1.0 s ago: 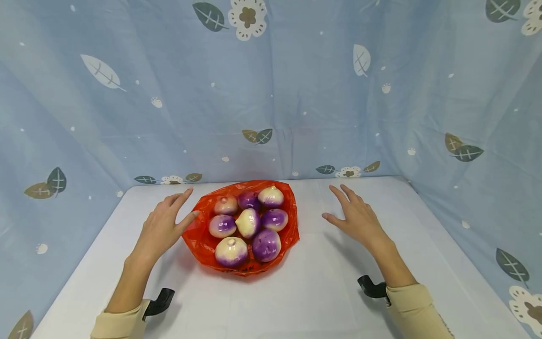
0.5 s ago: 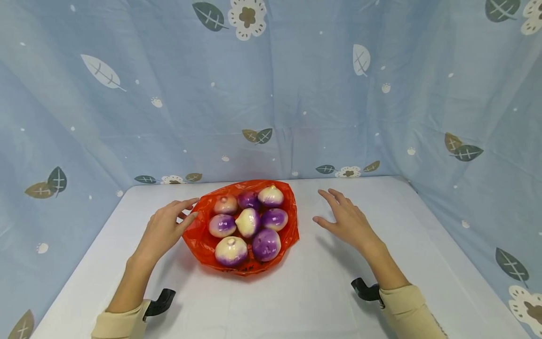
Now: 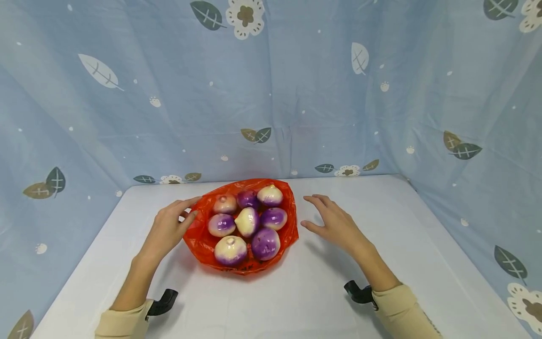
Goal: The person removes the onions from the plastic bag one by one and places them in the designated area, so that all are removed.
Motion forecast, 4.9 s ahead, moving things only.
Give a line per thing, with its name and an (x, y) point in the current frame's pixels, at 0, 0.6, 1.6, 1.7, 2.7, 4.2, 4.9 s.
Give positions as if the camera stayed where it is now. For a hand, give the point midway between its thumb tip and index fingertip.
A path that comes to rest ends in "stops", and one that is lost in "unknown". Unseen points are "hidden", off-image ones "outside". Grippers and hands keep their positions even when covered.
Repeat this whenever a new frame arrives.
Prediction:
right hand: (302, 213) (280, 228) (265, 241) (265, 242) (264, 246) (264, 246) (270, 241)

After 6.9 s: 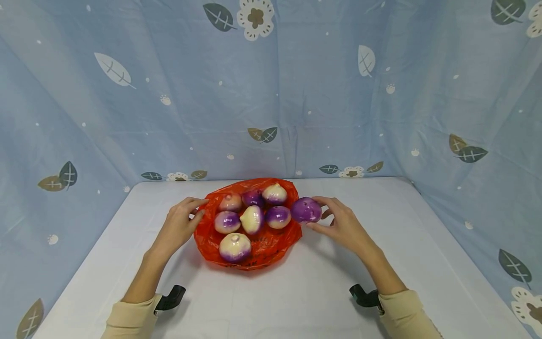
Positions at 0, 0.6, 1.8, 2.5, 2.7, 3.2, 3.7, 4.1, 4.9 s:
purple and white onion: (306, 211) (313, 206) (321, 206) (322, 206) (322, 205) stops
right hand: (309, 215) (316, 210) (325, 210) (325, 210) (325, 209) (326, 205) (327, 202) (329, 200) (332, 201)

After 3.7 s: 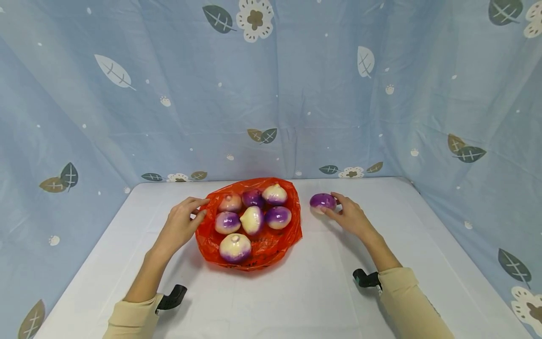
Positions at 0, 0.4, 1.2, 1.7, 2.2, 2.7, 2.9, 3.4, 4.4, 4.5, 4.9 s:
right hand: (327, 203) (328, 201) (331, 201) (330, 200) (325, 199) (313, 205) (309, 207) (305, 209) (299, 211) (298, 211) (294, 211)

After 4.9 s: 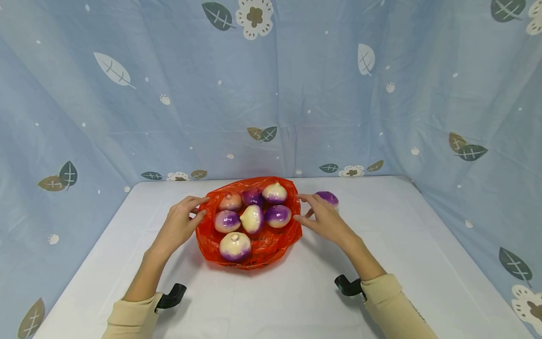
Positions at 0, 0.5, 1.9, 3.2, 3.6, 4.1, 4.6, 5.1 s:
purple and white onion: (278, 217) (278, 217) (279, 216) (279, 216) (281, 215) (285, 215) (287, 214) (290, 213)
right hand: (294, 209) (288, 211) (277, 218) (278, 218) (280, 218) (285, 217) (288, 217) (291, 216)

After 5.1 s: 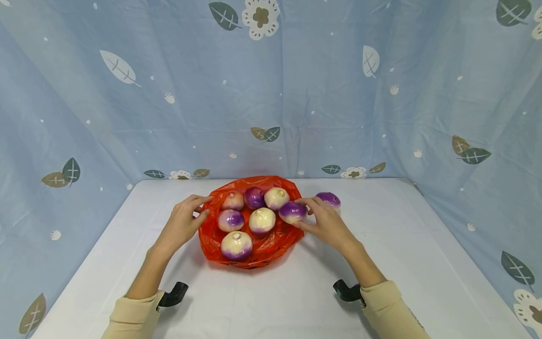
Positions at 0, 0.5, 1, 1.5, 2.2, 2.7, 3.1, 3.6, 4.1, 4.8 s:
purple and white onion: (293, 213) (300, 211) (312, 207) (324, 202) (338, 197) (347, 196) (354, 198) (354, 203) stops
right hand: (294, 216) (302, 215) (314, 211) (327, 206) (341, 201) (352, 199) (358, 201) (359, 205) stops

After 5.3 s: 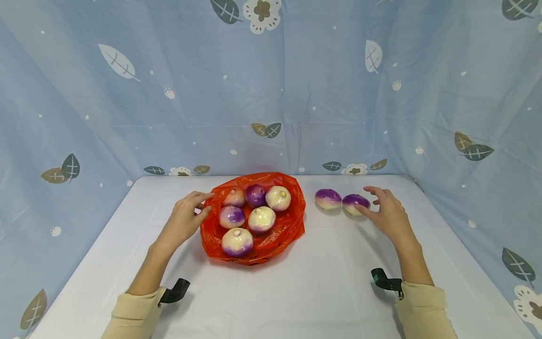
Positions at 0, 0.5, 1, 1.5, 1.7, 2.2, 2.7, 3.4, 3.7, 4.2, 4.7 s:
right hand: (362, 199) (343, 198) (318, 204) (304, 204) (302, 202) (294, 200) (286, 200) (280, 201) (279, 200) (277, 201) (276, 204)

